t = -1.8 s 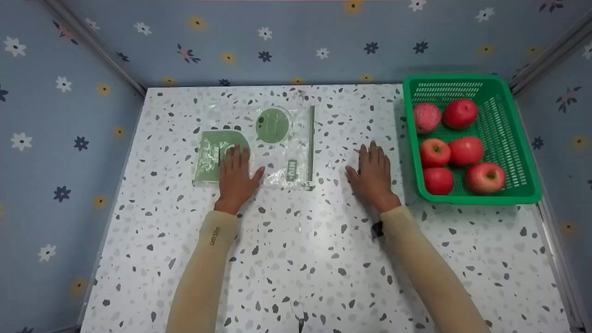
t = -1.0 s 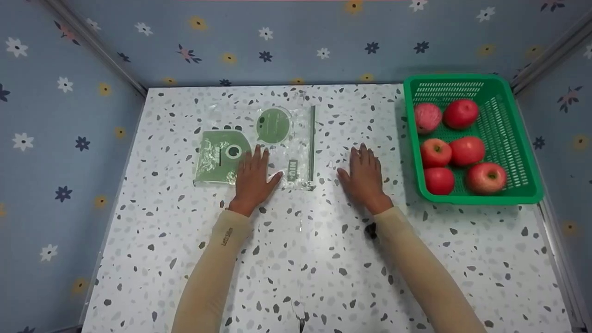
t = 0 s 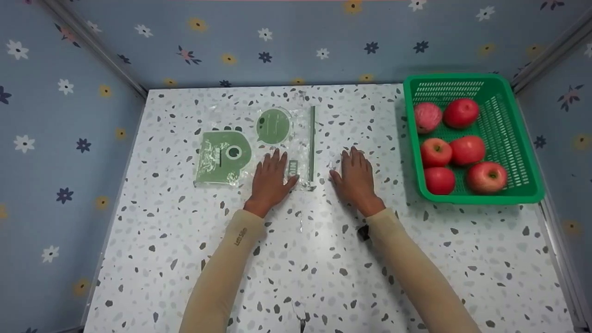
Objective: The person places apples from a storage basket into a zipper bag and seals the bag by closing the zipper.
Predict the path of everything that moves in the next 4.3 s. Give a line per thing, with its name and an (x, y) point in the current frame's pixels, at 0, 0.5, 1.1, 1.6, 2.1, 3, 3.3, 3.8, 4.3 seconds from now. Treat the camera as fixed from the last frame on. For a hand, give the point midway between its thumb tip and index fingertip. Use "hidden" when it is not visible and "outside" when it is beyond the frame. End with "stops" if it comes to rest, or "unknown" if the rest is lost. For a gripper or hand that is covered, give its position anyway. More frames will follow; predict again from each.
clear zipper bag with green print: (256, 146) (256, 146) (256, 146) (256, 146) (256, 146) (258, 148) (262, 147) (268, 147) (270, 148)
left hand: (284, 160) (291, 159) (298, 158) (301, 157) (302, 157) (301, 154) (303, 156) (310, 157) (311, 155)
right hand: (332, 157) (329, 157) (325, 158) (323, 158) (322, 159) (319, 157) (317, 156) (317, 153) (320, 151)

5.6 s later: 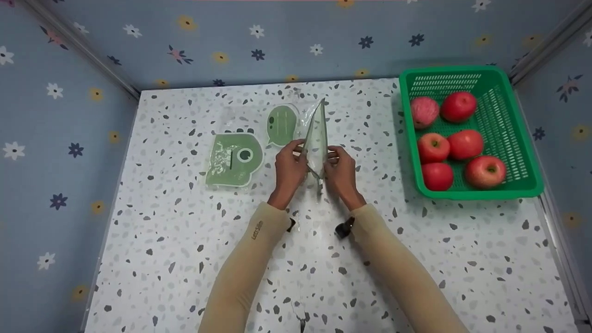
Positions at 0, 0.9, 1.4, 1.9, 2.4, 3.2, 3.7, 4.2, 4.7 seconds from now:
right hand: (319, 150) (325, 147) (332, 140) (339, 140) (355, 137) (388, 135) (412, 139) (426, 147) (430, 161)

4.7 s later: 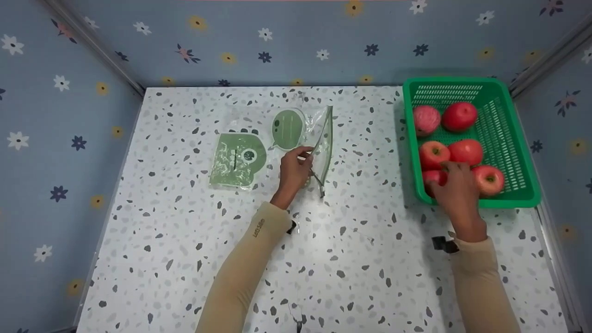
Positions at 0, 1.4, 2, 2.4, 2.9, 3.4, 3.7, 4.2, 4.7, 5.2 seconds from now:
red apple: (435, 181) (435, 181) (435, 180) (441, 176) (442, 171) (440, 161) (434, 154) (412, 150) (391, 153) (372, 153)
right hand: (430, 169) (429, 168) (430, 171) (437, 171) (439, 168) (437, 154) (431, 149) (408, 143) (385, 148) (367, 149)

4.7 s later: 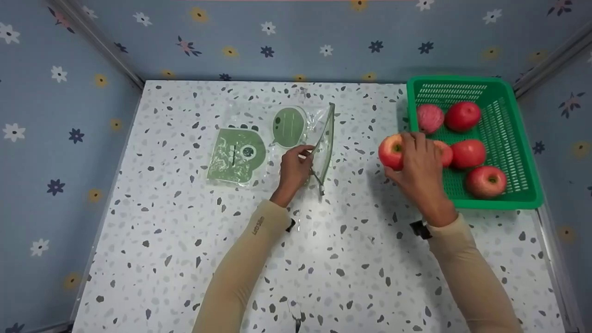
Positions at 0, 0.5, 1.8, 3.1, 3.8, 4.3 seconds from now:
red apple: (395, 152) (376, 152) (338, 155) (327, 153) (324, 151) (319, 149)
right hand: (388, 147) (369, 147) (330, 150) (319, 147) stops

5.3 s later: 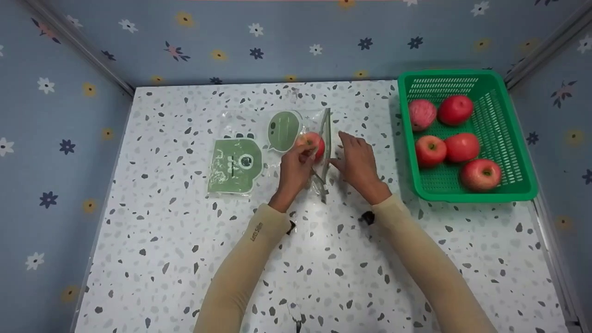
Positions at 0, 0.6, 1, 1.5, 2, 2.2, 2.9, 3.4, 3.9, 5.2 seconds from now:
right hand: (328, 142) (353, 140) (367, 138) (391, 136) (412, 137) (420, 138) (432, 143) (426, 148) (422, 149) (418, 150)

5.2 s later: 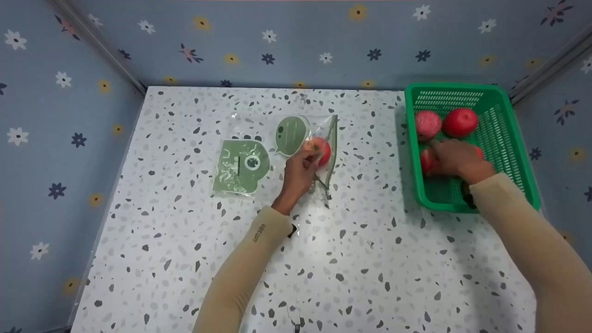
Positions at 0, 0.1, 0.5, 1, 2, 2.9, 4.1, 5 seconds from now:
red apple: (433, 161) (433, 161) (435, 160) (444, 153) (432, 146) (402, 150) (358, 163) (340, 161)
right hand: (422, 160) (423, 160) (427, 159) (438, 150) (425, 144) (393, 149) (349, 161) (331, 156)

